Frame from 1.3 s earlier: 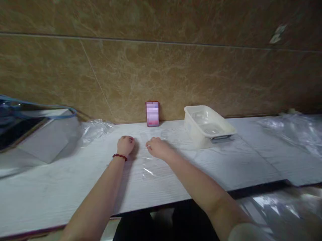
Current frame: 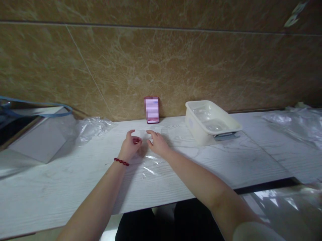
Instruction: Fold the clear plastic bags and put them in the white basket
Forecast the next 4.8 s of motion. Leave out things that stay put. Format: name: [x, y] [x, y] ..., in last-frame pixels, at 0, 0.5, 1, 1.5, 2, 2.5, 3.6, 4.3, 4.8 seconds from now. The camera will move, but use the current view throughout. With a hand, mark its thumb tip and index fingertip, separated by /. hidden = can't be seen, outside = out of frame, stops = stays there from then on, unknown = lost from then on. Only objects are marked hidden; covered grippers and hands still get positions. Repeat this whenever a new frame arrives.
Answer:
clear plastic bag: [153, 153] [154, 154] [153, 154] [153, 155] [153, 154] [153, 153] [153, 153] [160, 151] [159, 152]
left hand: [142, 141]/[136, 131] [140, 141]/[139, 136] [138, 141]/[140, 139] [142, 143]/[146, 140] [141, 143]/[142, 138] [145, 147]/[144, 139] [142, 146]/[140, 135] [147, 160]/[147, 140] [150, 143]/[150, 136]
right hand: [149, 141]/[146, 131] [152, 142]/[148, 142] [151, 146]/[148, 147] [150, 147]/[144, 146] [152, 144]/[145, 143] [153, 144]/[147, 143] [162, 143]/[154, 143] [178, 138]/[182, 137] [177, 138]/[176, 138]

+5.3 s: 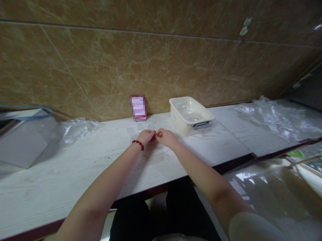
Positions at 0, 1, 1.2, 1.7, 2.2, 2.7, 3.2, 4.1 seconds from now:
left hand: [155, 131]/[156, 137] [149, 138]/[151, 137] [149, 139]/[150, 137] [153, 143]/[155, 139] [150, 149]/[151, 139] [137, 168]/[138, 160] [159, 166]/[159, 158] [159, 165]/[160, 159]
right hand: [157, 136]/[156, 135] [159, 143]/[156, 138] [159, 142]/[156, 138] [159, 144]/[156, 139] [164, 154]/[161, 144] [167, 161]/[162, 155] [166, 159]/[164, 158] [167, 159]/[162, 155]

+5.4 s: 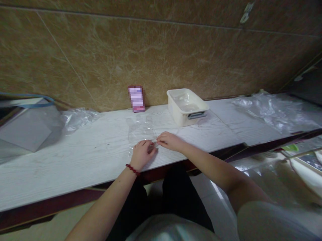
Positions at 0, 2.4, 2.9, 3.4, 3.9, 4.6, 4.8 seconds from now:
left hand: [155, 149]/[153, 145] [131, 127]/[130, 129] [132, 126]/[131, 122] [144, 137]/[143, 130] [143, 138]/[143, 131] [131, 137]/[125, 130] [144, 146]/[142, 135]

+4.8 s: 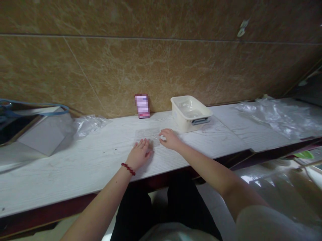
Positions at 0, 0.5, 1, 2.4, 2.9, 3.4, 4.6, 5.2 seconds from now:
clear plastic bag: [147, 138] [147, 138] [152, 138] [152, 146] [156, 147] [167, 141] [188, 104] [187, 107]
left hand: [150, 151]/[148, 141] [152, 150]/[149, 142] [150, 139]/[153, 135] [140, 143]/[144, 140] [147, 148]/[149, 143] [156, 145]/[157, 136] [180, 104]/[180, 106] [183, 109]/[184, 109]
right hand: [160, 139]/[159, 135] [159, 146]/[160, 147] [159, 140]/[157, 132] [161, 140]/[162, 138] [164, 142]/[162, 142] [177, 146]/[173, 135] [196, 105]/[193, 108] [191, 105]/[188, 106]

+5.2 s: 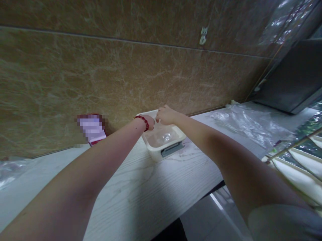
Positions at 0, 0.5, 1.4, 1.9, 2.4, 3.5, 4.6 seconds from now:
left hand: [152, 129]/[154, 128] [151, 128]/[152, 125] [117, 132]/[118, 132] [55, 195]/[64, 189] outside [13, 197]/[13, 201] [40, 203]/[45, 207]
right hand: [162, 122]/[159, 124] [165, 121]/[162, 121] [182, 116]/[178, 115] [99, 156]/[94, 156] [71, 180]/[67, 181] [73, 180]/[72, 180] [32, 212]/[25, 204]

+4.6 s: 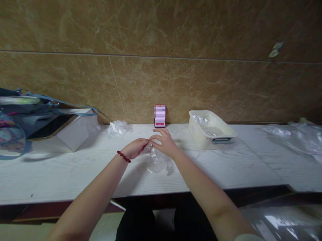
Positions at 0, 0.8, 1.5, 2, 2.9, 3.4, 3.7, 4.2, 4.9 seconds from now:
clear plastic bag: [158, 158] [156, 147] [162, 153] [167, 145] [163, 144] [165, 151] [167, 150] [168, 146] [165, 149]
left hand: [152, 141]/[152, 144] [147, 135]/[145, 140] [168, 130]/[161, 136] [154, 130]/[152, 129] [155, 154]/[155, 154] [151, 171]/[156, 164] [167, 153]/[169, 148] [173, 156]/[170, 144] [172, 147]/[173, 149]
right hand: [152, 143]/[150, 138] [171, 138]/[167, 137] [171, 141]/[173, 126] [173, 128]/[172, 129] [170, 155]/[168, 153] [179, 160]/[175, 154] [182, 145]/[185, 142] [184, 145]/[184, 145] [175, 151]/[174, 143]

